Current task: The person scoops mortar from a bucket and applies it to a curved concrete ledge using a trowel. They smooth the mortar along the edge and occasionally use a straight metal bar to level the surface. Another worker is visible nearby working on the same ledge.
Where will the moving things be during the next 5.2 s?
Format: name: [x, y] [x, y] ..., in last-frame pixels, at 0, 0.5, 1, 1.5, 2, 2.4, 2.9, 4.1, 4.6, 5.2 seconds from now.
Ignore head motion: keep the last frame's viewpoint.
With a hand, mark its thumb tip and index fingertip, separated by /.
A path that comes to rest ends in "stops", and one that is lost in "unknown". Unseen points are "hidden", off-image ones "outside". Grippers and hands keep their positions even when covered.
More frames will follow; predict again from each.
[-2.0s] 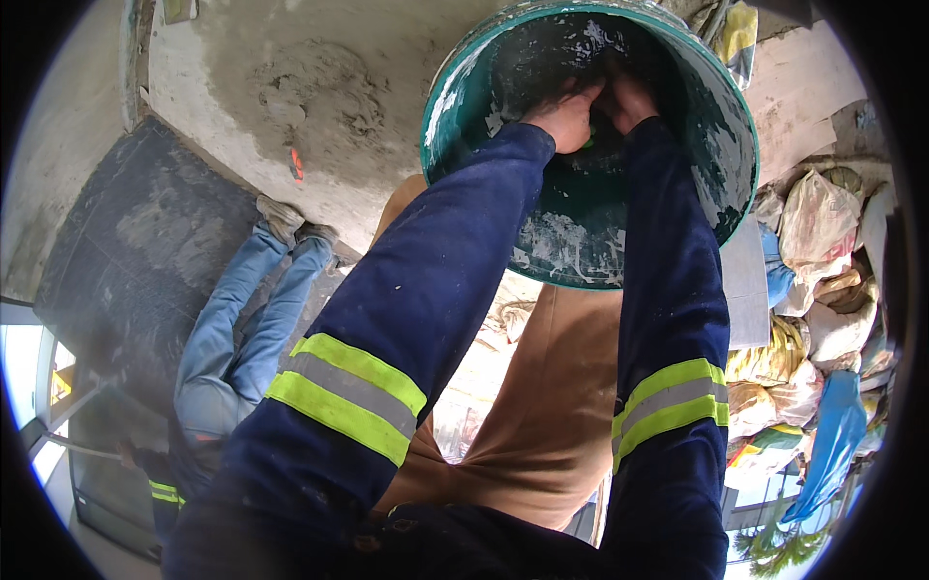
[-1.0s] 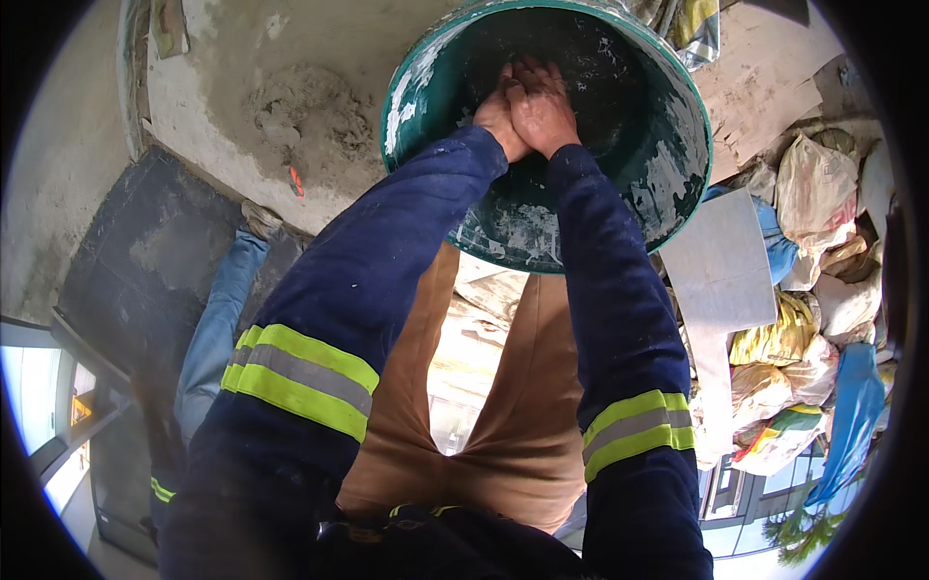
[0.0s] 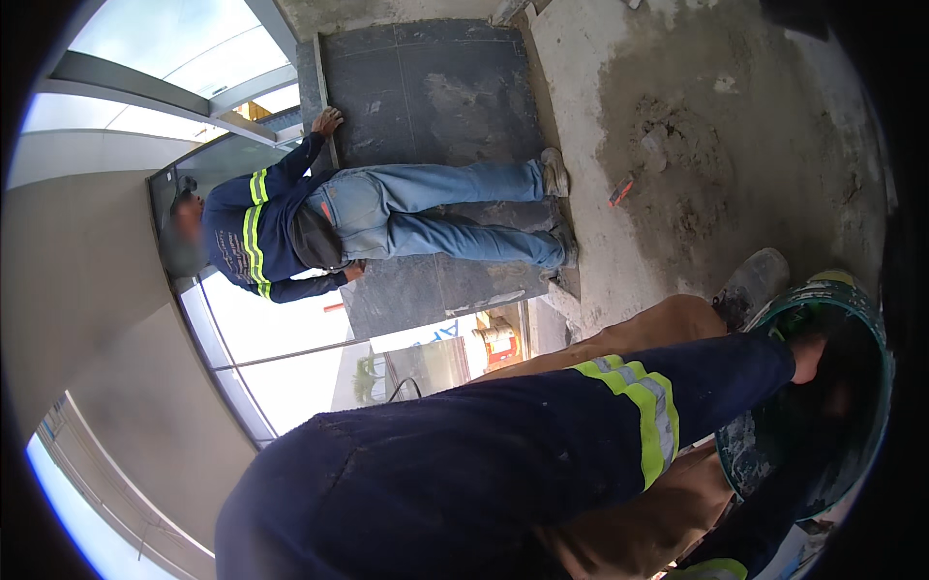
left hand: [817, 360]/[822, 338] [831, 341]/[828, 343] [838, 358]/[833, 368] [826, 333]/[823, 345] [825, 343]/[821, 357] [826, 345]/[823, 359] [828, 352]/[825, 368] [485, 227]/[495, 230] [500, 243]/[518, 243] [498, 383]/[502, 379]
right hand: [839, 367]/[842, 359] [835, 361]/[837, 356] [836, 388]/[839, 387] [829, 343]/[828, 343] [829, 347]/[822, 337] [831, 349]/[824, 344] [817, 383]/[820, 376] unknown

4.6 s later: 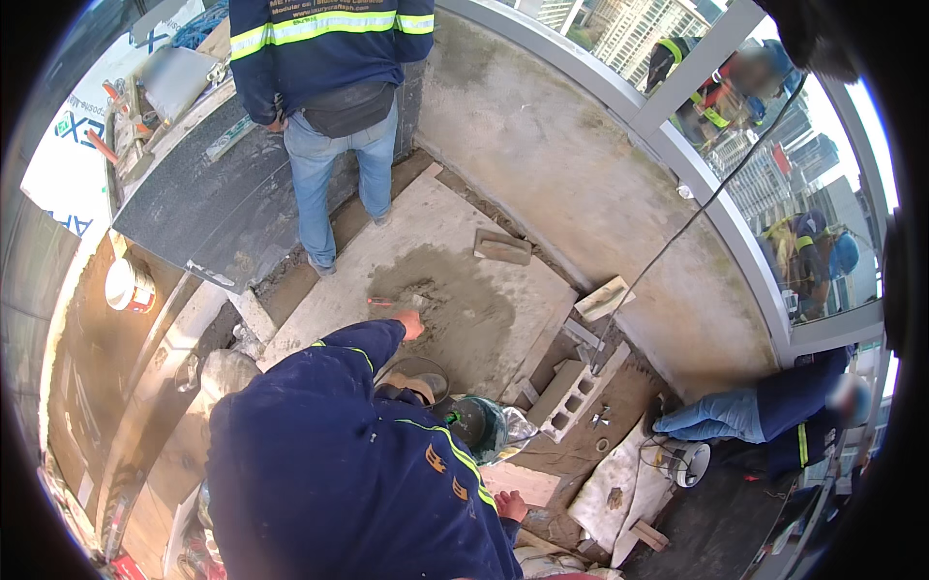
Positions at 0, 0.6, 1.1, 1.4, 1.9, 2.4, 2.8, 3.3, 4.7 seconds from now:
left hand: [421, 330]/[413, 329] [288, 377]/[280, 372] [300, 356]/[296, 355] [278, 324]/[276, 324] [255, 332]/[253, 335] [243, 395]/[243, 399] [245, 425]/[251, 429] [246, 457]/[248, 459] [193, 426]/[205, 432]
right hand: [510, 492]/[506, 492] [478, 500]/[472, 501] [495, 489]/[489, 489] [464, 474]/[457, 476] [473, 440]/[467, 444] [485, 370]/[481, 374] [496, 380]/[493, 381] [480, 380]/[478, 383] [351, 339]/[356, 348]

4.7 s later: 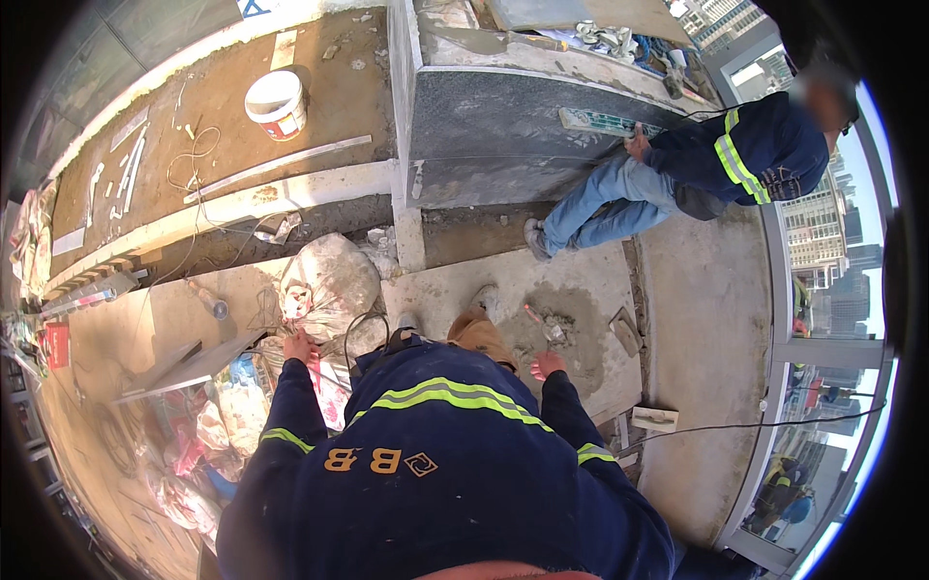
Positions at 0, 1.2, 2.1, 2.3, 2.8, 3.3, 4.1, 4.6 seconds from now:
left hand: [303, 328]/[312, 339] [297, 343]/[308, 350] [309, 337]/[313, 340] [308, 346]/[312, 342] [317, 353]/[318, 354] [314, 343]/[315, 344] [306, 342]/[306, 343] [305, 346]/[305, 346]
right hand: [534, 354]/[532, 363] [478, 343]/[479, 340] [503, 350]/[503, 349] [503, 351]/[503, 349] [518, 324]/[519, 327] [477, 341]/[478, 332] [493, 354]/[492, 356] [502, 366]/[504, 369]

